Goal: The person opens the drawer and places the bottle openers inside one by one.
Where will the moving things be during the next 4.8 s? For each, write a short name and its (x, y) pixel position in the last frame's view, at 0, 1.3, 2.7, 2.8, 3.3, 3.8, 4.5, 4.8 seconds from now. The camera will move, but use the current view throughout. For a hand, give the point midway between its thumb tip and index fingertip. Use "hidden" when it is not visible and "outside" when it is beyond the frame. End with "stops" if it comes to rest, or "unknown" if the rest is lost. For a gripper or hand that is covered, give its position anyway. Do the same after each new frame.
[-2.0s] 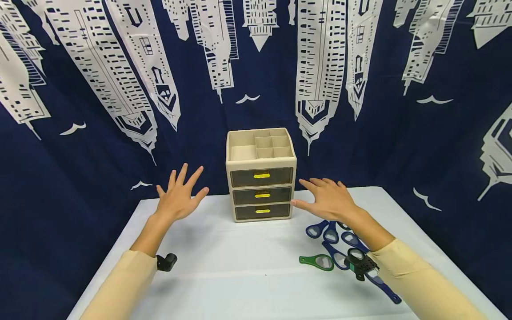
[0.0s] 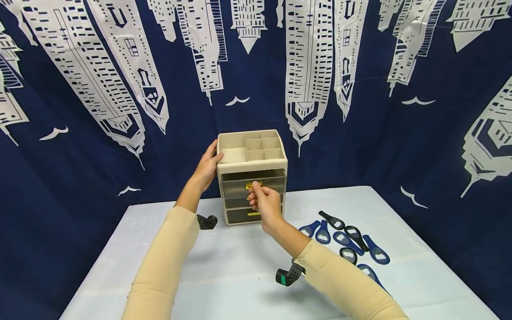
translucent gray drawer with yellow handle: (253, 183) (254, 198) stops
green bottle opener: (308, 263) (308, 263) (308, 263) (308, 263) (305, 257) (306, 235) (311, 190) (299, 175)
right hand: (256, 187) (256, 207) (294, 247) (298, 253) (303, 261) (305, 239) (313, 194) (300, 179)

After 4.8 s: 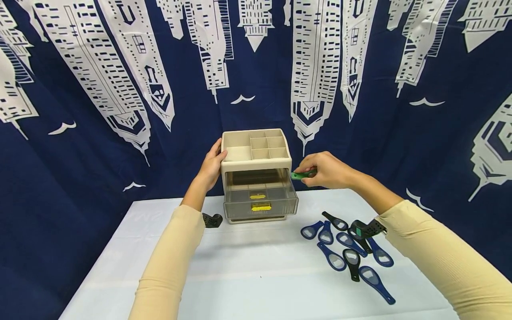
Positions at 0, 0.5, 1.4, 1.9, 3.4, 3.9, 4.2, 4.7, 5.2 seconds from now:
green bottle opener: (304, 175) (252, 178) (250, 187) stops
right hand: (304, 178) (255, 181) (250, 178) (265, 181) (325, 211) (344, 237) (357, 254) (364, 273) (367, 275)

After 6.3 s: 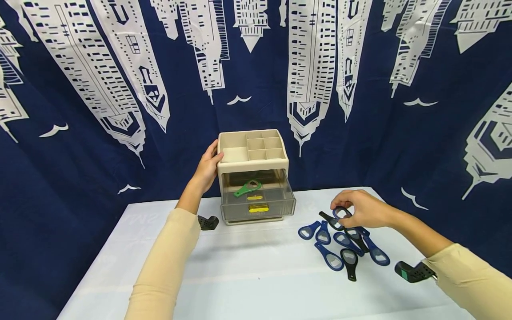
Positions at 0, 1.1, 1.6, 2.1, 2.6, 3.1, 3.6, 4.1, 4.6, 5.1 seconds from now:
blue bottle opener: (349, 220) (260, 176) (243, 188) (241, 206) stops
right hand: (341, 217) (254, 174) (238, 188) (236, 183) (247, 184) (267, 186) (280, 188) (303, 191) (323, 204) (346, 224)

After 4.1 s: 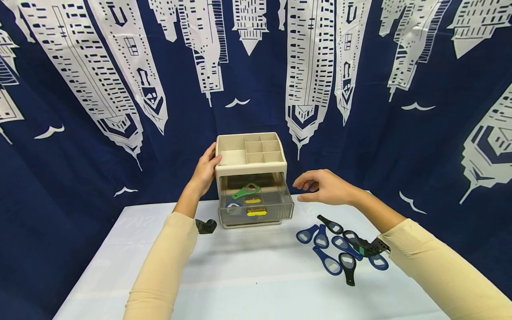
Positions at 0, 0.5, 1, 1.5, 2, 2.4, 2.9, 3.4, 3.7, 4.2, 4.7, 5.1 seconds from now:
blue bottle opener: (377, 260) (377, 260) (377, 260) (377, 260) (377, 253) (376, 249) (373, 232) (352, 208) (327, 191) (297, 180) (271, 187) (268, 191)
right hand: (301, 194) (321, 207) (345, 227) (372, 248) (380, 256) (381, 253) (379, 237) (356, 214) (335, 197) (305, 186) (280, 192) (274, 182)

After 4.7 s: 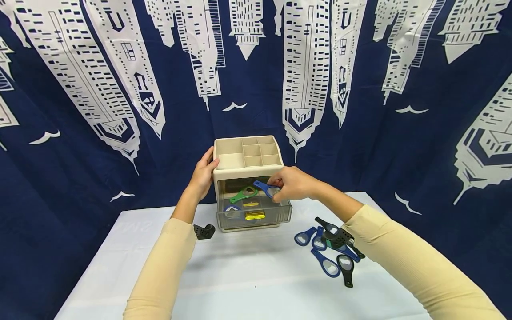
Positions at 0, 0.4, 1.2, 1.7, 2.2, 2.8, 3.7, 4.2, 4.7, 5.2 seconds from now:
blue bottle opener: (326, 264) (326, 264) (326, 264) (326, 264) (326, 264) (326, 264) (320, 258) (324, 238) (318, 209) (299, 184)
right hand: (278, 195) (272, 185) (293, 188) (313, 201) (324, 223) (327, 251) (325, 261) (327, 243) (323, 212) (304, 187)

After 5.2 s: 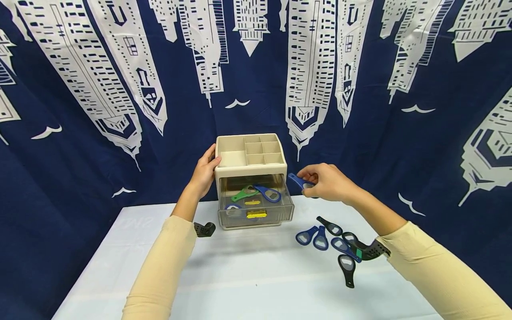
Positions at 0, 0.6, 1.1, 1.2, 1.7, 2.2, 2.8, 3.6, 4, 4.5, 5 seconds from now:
translucent gray drawer with yellow handle: (255, 206) (255, 206) (255, 206) (255, 206) (255, 206) (255, 206) (255, 204) (255, 197) (254, 194) (253, 189) (253, 185)
blue bottle opener: (302, 183) (267, 188) (270, 209) (270, 209) (270, 209) (270, 209) (270, 209) hidden hidden hidden hidden
right hand: (307, 186) (272, 190) (273, 182) (274, 184) (278, 203) (265, 231) (261, 214) (260, 204) (259, 201) (259, 195) (257, 188)

